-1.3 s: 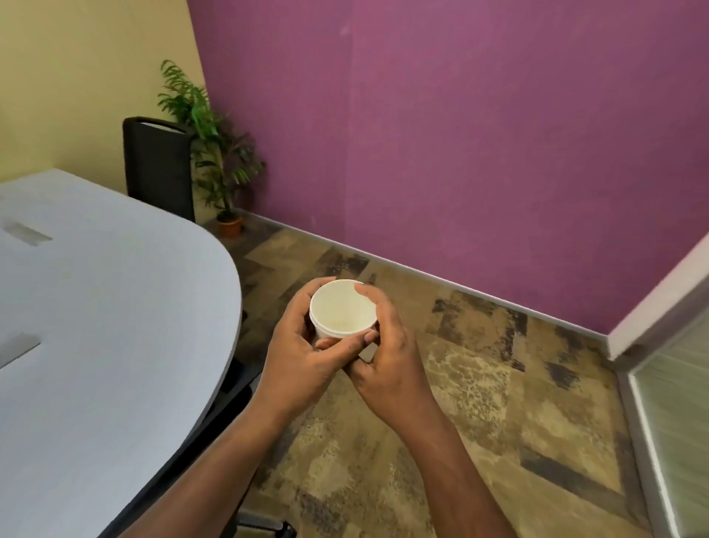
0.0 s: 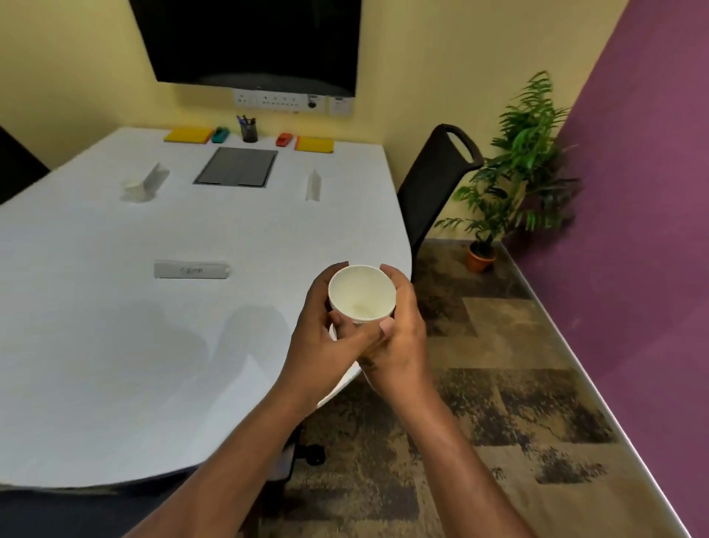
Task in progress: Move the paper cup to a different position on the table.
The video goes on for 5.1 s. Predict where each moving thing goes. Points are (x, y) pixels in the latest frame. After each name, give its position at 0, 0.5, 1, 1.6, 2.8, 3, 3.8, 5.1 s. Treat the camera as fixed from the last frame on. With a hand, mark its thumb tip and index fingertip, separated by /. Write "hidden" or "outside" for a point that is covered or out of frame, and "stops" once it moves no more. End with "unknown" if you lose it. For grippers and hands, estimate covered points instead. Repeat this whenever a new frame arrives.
white paper cup: (361, 295) (354, 238) (328, 230) (257, 177) (241, 259) stops
white paper cup: hidden (366, 250) (303, 231) (251, 215) (214, 241) (217, 242) (254, 220) (469, 180)
left hand: (387, 325)/(353, 267) (383, 280)/(348, 226) (350, 239)/(323, 215) (272, 220)/(244, 202) (233, 242)/(200, 235) (235, 243)/(203, 237) (271, 226)/(244, 209) (455, 162)/(465, 171)
right hand: (329, 317)/(375, 267) (351, 252)/(358, 212) (331, 244)/(328, 213) (252, 183)/(258, 160) (238, 266)/(244, 247) (237, 268)/(243, 247) (282, 248)/(282, 222) (470, 195)/(467, 163)

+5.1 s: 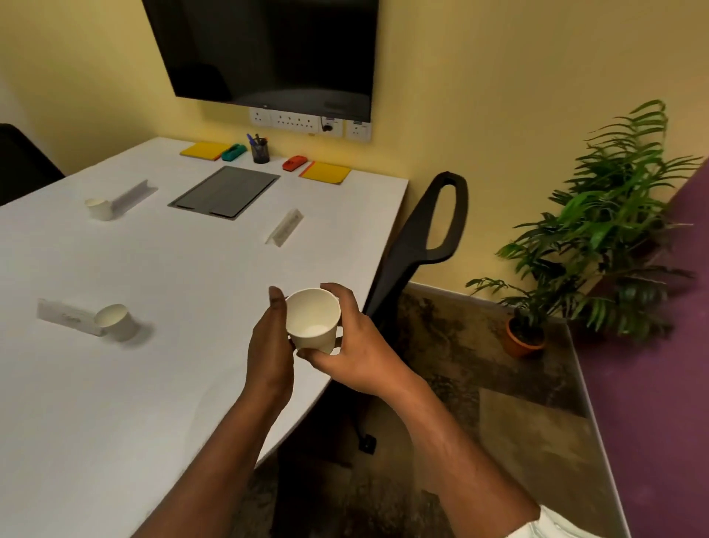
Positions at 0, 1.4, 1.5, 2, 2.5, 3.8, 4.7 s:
white paper cup: (312, 319) (469, 134) (473, 129) (455, 115) (410, 103) (306, 186) (300, 200)
left hand: (280, 286)/(316, 298) (448, 115)/(462, 121) (453, 111)/(460, 119) (442, 101)/(445, 107) (397, 90)/(404, 94) (331, 175)/(319, 186) (327, 184)/(314, 195)
right hand: (299, 352)/(324, 282) (468, 149)/(471, 109) (474, 145)/(474, 106) (461, 130)/(448, 95) (415, 118)/(401, 88) (311, 193)/(301, 179) (309, 210)/(298, 193)

